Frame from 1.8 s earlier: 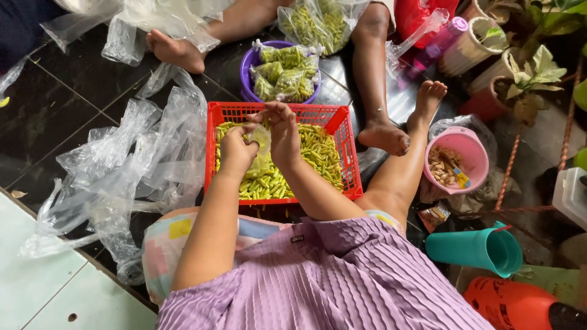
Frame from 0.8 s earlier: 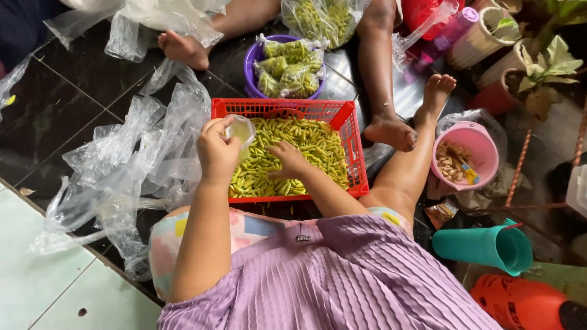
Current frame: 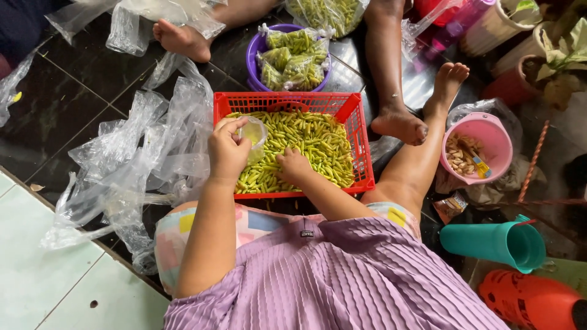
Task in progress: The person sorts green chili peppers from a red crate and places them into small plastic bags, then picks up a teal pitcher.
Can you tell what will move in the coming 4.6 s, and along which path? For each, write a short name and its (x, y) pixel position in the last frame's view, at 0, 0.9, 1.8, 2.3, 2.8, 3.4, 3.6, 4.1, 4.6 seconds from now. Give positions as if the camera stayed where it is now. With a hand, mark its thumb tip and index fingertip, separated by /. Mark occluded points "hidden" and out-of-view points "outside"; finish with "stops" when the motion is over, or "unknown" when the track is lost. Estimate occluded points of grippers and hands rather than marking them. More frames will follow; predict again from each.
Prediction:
small clear plastic bag of chilies: (252, 138) (257, 150) (265, 147) (281, 147) (284, 148) (276, 154) (277, 151) (272, 151) (276, 141)
handful of green chilies: (288, 156) (250, 129) hidden hidden hidden hidden hidden hidden hidden
left hand: (241, 140)/(247, 119) (240, 140)/(243, 120) (250, 136)/(245, 127) (276, 131)/(270, 130) (274, 131)/(275, 130) (268, 130)/(265, 131) (265, 129)/(261, 131) (253, 128)/(251, 127) (282, 153)/(274, 139)
right hand: (273, 176)/(281, 161) (252, 126)/(247, 119) (268, 131)/(262, 121) (298, 123)/(298, 120) (291, 135)/(300, 115) (291, 137)/(291, 127) (294, 147)/(294, 135) (300, 128)/(301, 125) (273, 123)/(275, 115)

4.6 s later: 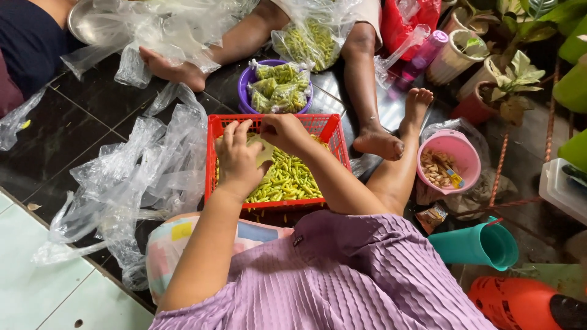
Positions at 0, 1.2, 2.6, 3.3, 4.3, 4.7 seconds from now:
small clear plastic bag of chilies: (262, 152) (279, 147) (259, 194) (255, 175) (252, 141) (270, 138)
left hand: (268, 163)/(260, 150) (251, 150)/(248, 144) (281, 174)/(284, 178) (268, 159)/(259, 160) (253, 126)/(252, 126) (266, 137)/(268, 133)
right hand: (260, 137)/(261, 131) (276, 119)/(271, 128) (281, 156)/(253, 151) (305, 150)/(312, 145) (255, 137)/(253, 143) (277, 139)/(280, 143)

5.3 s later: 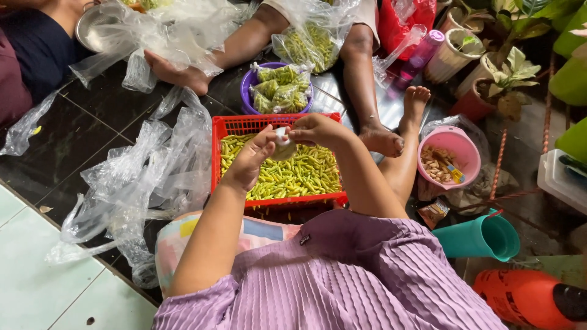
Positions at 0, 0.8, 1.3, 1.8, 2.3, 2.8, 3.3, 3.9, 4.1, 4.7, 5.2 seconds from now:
small clear plastic bag of chilies: (283, 146) (285, 159) (278, 156) (276, 151) (277, 150) (277, 157) (277, 163) (272, 151) (263, 96) (274, 99) (274, 99)
left hand: (275, 142)/(282, 138) (287, 167)/(282, 155) (293, 184)/(285, 162) (296, 184)/(285, 152) (289, 191)/(284, 147) (252, 174)/(280, 138) (264, 175)/(279, 150) (249, 179)/(237, 163) (235, 167)/(230, 162) (248, 175)/(247, 171) (253, 181)/(253, 179)
right hand: (287, 137)/(294, 142) (278, 138)/(280, 117) (279, 155)/(288, 152) (279, 147)/(282, 145) (284, 138)/(282, 135) (271, 164)/(275, 130) (269, 168)/(279, 142) (273, 140)/(279, 138) (265, 89)/(266, 87) (348, 176)/(353, 164) (445, 242)/(496, 266)

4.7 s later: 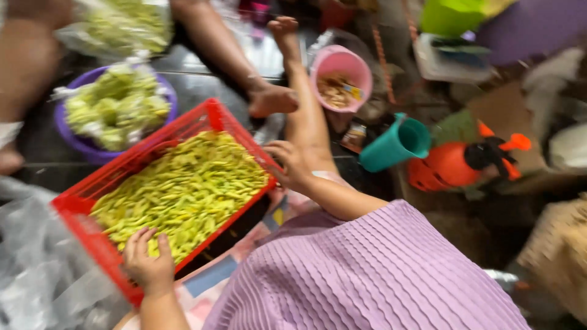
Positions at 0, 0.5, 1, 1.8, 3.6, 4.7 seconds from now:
teal plastic pitcher: (394, 145) (398, 145) (403, 148) (383, 186) (427, 281) (365, 217)
left hand: (159, 233)/(155, 230) (170, 232)/(169, 230) (179, 227)/(175, 227) (145, 266)/(104, 275) (137, 257)/(110, 266) (130, 258)/(103, 266)
right hand: (265, 165)/(262, 150) (378, 158)/(421, 153) (386, 154)/(427, 155) (283, 54)/(292, 32) (339, 102)/(321, 94) (266, 33)/(263, 31)

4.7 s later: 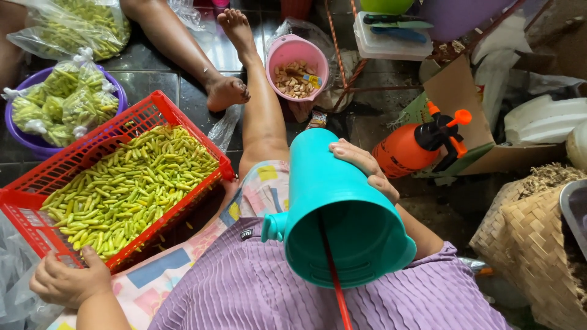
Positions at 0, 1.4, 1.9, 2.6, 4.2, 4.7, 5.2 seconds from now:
teal plastic pitcher: (338, 206) (336, 203) (337, 206) (344, 217) (355, 132) stops
left hand: (82, 245)/(51, 253) (79, 246)/(51, 254) (78, 247)/(51, 255) (79, 250)/(49, 258) (91, 245)/(64, 249) (105, 241)/(70, 247) outside
right hand: (228, 24)/(224, 22) (233, 25)/(221, 19) (232, 23)/(222, 19) (233, 27)/(220, 19) (229, 18)/(226, 14) (289, 144)/(295, 143) (286, 81)/(278, 74)

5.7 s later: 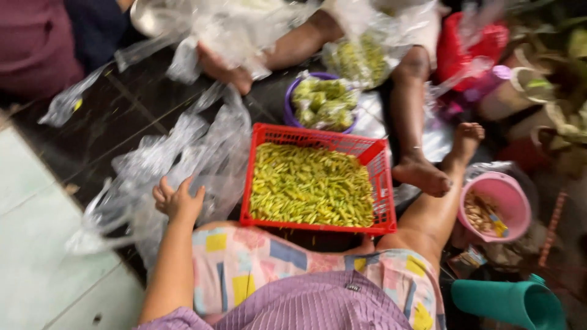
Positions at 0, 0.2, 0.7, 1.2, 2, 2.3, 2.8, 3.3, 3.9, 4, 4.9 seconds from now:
empty clear plastic bag: hidden hidden (159, 143) (305, 151) (297, 162) (286, 159) (300, 167) (306, 170) (297, 168) (286, 163) (285, 160)
left hand: (202, 188)/(192, 180) (212, 179)/(194, 177) (170, 149)/(170, 145) (311, 200)/(321, 194) (294, 190)/(295, 188) (302, 200)/(301, 198) (292, 190)/(288, 194) (289, 192)/(286, 193) (296, 196)/(301, 193) (277, 191)/(286, 179) (278, 186)/(283, 173)
right hand: (474, 126)/(474, 128) (473, 126)/(471, 126) (465, 137)/(470, 119) (346, 228)/(357, 207) (312, 195)/(311, 196) (313, 194)/(312, 188) (302, 202)/(309, 196) (306, 201)/(313, 195) (313, 195)/(320, 181) (324, 192)/(333, 172) (319, 217)/(339, 192)

